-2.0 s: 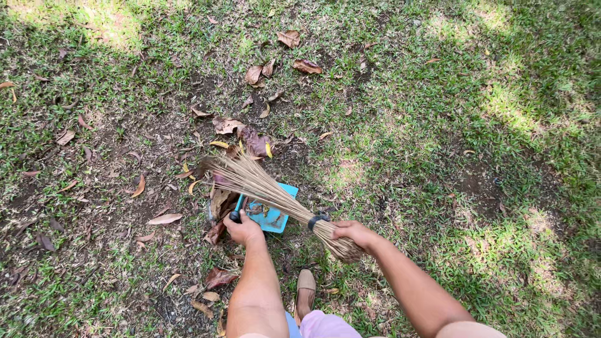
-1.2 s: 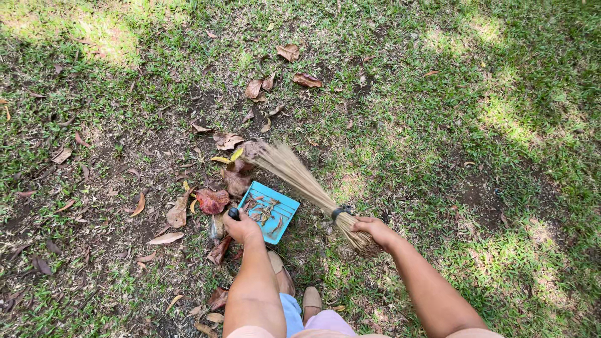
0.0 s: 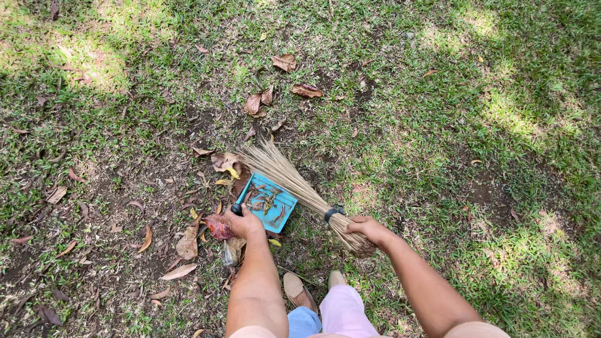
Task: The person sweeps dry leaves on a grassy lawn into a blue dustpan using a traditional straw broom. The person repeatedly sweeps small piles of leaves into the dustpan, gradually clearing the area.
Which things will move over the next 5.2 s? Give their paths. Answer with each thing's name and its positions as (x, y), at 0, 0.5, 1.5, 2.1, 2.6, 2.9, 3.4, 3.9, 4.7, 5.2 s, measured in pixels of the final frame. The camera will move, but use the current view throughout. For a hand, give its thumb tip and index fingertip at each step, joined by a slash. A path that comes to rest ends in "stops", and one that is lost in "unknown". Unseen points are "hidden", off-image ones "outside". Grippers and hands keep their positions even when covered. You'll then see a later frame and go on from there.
straw broom: (305, 193) (313, 185) (342, 126) (343, 121) (299, 152) (324, 126) (318, 132) (323, 130) (309, 123) (306, 102)
blue dustpan: (269, 203) (270, 190) (276, 168) (273, 169) (277, 171) (276, 166) (264, 156) (266, 156) (268, 156) (261, 158)
pile of dry leaves: (218, 207) (242, 197) stops
left hand: (243, 203)/(231, 207) (245, 194)/(236, 198) (250, 173)/(237, 177) (246, 177)/(236, 182) (250, 170)/(238, 175) (248, 167)/(235, 172) (243, 162)/(232, 165) (243, 162)/(232, 166) (241, 167)/(231, 173) (238, 172)/(229, 177)
right hand: (346, 230)/(344, 222) (334, 213)/(335, 215) (366, 163)/(365, 160) (378, 148)/(375, 150) (334, 176)/(331, 177) (351, 158)/(350, 157) (363, 157)/(358, 154) (347, 154)/(347, 156) (338, 143)/(339, 144) (320, 128)/(324, 128)

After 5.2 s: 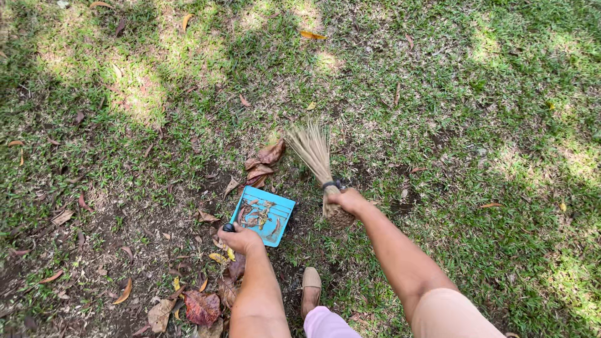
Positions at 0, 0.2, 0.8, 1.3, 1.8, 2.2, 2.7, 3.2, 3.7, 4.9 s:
straw broom: (322, 172) (298, 194) (284, 207) (296, 210) (301, 216) (262, 232) (265, 250) (280, 261) (280, 269) (301, 331)
blue dustpan: (263, 215) (259, 218) (239, 237) (232, 240) (225, 249) (224, 254) (216, 263) (222, 287) (214, 307) (167, 334)
pile of dry leaves: (204, 300) (204, 300) (204, 300) (204, 300) (204, 300) (196, 221) (209, 201) (226, 231) (212, 245) (201, 259)
left hand: (234, 225)/(224, 228) (228, 229)/(218, 233) (207, 244)/(196, 252) (198, 252)/(188, 259) (192, 252)/(180, 258) (187, 259)/(177, 264) (183, 270)/(172, 275) (186, 298)/(173, 302) (183, 316)/(169, 330) outside
right hand: (329, 202)/(335, 202) (324, 223)/(327, 224) (309, 236)/(309, 239) (309, 235)/(309, 240) (314, 249)/(313, 254) (305, 266)/(302, 263) (292, 278)/(289, 280) (290, 283)/(290, 288) (295, 301)/(293, 304) outside

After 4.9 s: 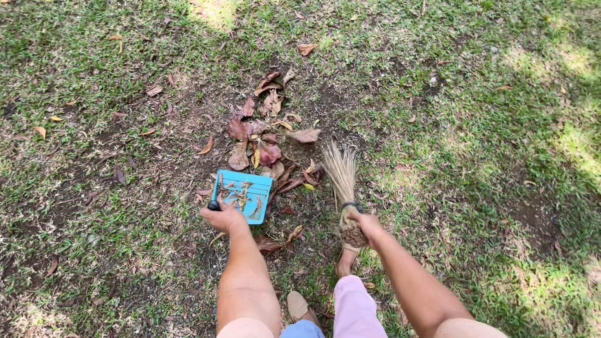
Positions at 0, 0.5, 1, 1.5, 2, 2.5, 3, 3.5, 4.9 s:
straw broom: (346, 192) (322, 189) (301, 200) (319, 219) (321, 235) (332, 231) (324, 237) (299, 261) (313, 303)
blue dustpan: (241, 195) (241, 202) (242, 210) (248, 214) (246, 233) (244, 255) (242, 262) (233, 279) (225, 318)
left hand: (221, 201)/(212, 207) (219, 206)/(209, 214) (220, 214)/(211, 223) (222, 223)/(212, 230) (218, 246)/(206, 255) (209, 264)/(198, 271) (204, 268)/(193, 272) (194, 280)/(180, 282) (182, 331)/(168, 337)
right hand: (348, 216)/(347, 221) (350, 225)/(345, 228) (340, 235)/(337, 234) (342, 244)/(340, 249) (334, 252)/(334, 259) (342, 254)/(339, 262) (347, 278)/(343, 277) (335, 298)/(329, 303) outside

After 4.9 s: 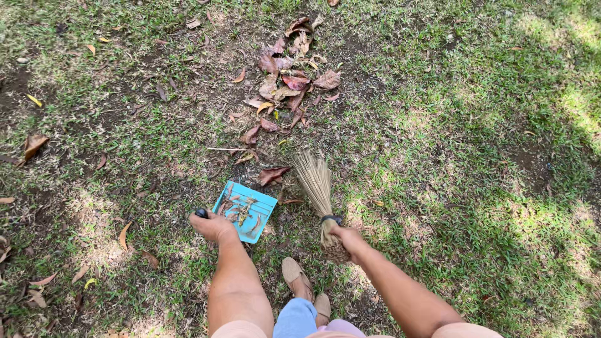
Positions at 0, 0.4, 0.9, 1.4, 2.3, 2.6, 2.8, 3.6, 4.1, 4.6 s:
straw broom: (321, 202) (299, 218) (282, 257) (291, 243) (304, 213) (327, 179) (336, 173) (358, 133) (307, 138) (306, 130)
blue dustpan: (244, 210) (238, 236) (234, 267) (219, 241) (244, 210) (252, 191) (256, 182) (260, 128) (248, 127) (249, 117)
left hand: (209, 212)/(197, 214) (203, 241)/(187, 245) (198, 264)/(187, 266) (198, 251)/(187, 256) (221, 207)/(210, 216) (227, 196)/(216, 201) (231, 189)/(221, 194) (234, 137)/(222, 137) (232, 128)/(223, 127) (232, 119)/(223, 119)
right hand: (328, 231)/(326, 236) (339, 252)/(333, 257) (311, 288)/(307, 286) (295, 280)/(298, 276) (317, 246)/(319, 245) (349, 219)/(348, 217) (334, 202)/(339, 202) (369, 167)/(372, 163) (340, 172)/(341, 165) (311, 153)/(314, 155)

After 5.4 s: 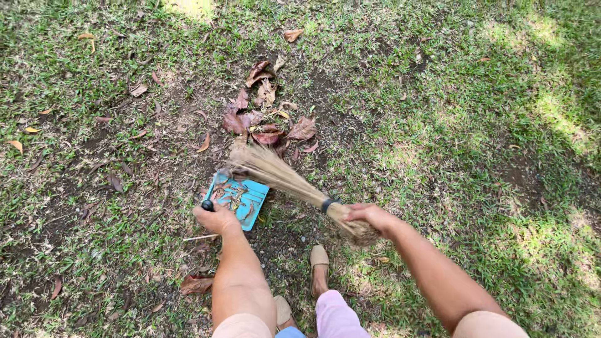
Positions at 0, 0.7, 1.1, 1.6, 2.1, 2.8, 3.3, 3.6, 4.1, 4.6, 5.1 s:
straw broom: (300, 189) (296, 166) (315, 160) (315, 162) (312, 174) (308, 179) (281, 182) (295, 184) (320, 161) (301, 158) (296, 160)
blue dustpan: (238, 199) (239, 179) (240, 183) (237, 185) (239, 202) (234, 202) (237, 203) (248, 192) (258, 187) (256, 178) (256, 171)
pile of dry leaves: (262, 127) (249, 124) (247, 132) (239, 132) (239, 132) (239, 132) (240, 124) (227, 111) stops
left hand: (211, 199)/(198, 205) (218, 180)/(209, 184) (218, 183)/(209, 188) (205, 189)/(191, 190) (201, 195)/(192, 197) (197, 199)/(187, 200) (199, 196)/(188, 199) (211, 190)/(199, 194) (224, 186)/(211, 189) (228, 180)/(217, 185) (230, 176)/(220, 181)
right hand: (347, 217)/(342, 209) (326, 185)/(322, 191) (325, 180)/(325, 186) (341, 192)/(337, 191) (345, 201)/(340, 202) (335, 206)/(330, 211) (323, 211)/(318, 213) (305, 202)/(302, 209) (332, 188)/(330, 193) (337, 194)/(334, 190) (335, 193)/(334, 185)

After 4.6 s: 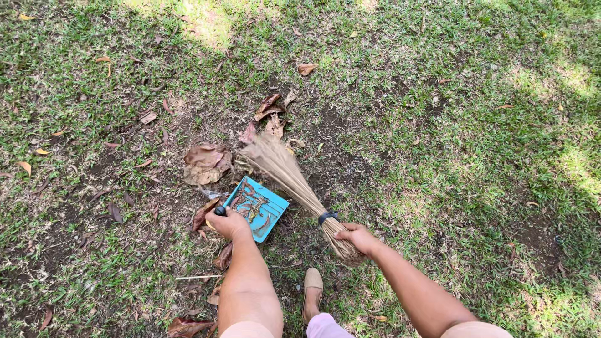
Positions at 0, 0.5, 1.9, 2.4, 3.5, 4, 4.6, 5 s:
straw broom: (302, 192) (298, 194) (300, 187) (289, 191) (318, 135) (311, 135) (306, 132) (344, 108)
blue dustpan: (255, 208) (256, 201) (256, 190) (246, 187) (261, 171) (267, 166) (267, 156) (267, 150)
left hand: (227, 208)/(215, 212) (229, 204)/(218, 208) (237, 184)/(227, 190) (225, 183)/(214, 188) (233, 168)/(224, 175) (235, 169)/(225, 175) (235, 160)/(224, 165) (239, 156)/(226, 161)
right hand: (336, 234)/(334, 229) (334, 232)/(334, 223) (336, 224)/(335, 216) (307, 219)/(311, 218) (333, 164)/(333, 167) (346, 164)/(343, 163) (348, 155)/(345, 153) (343, 134)/(348, 137)

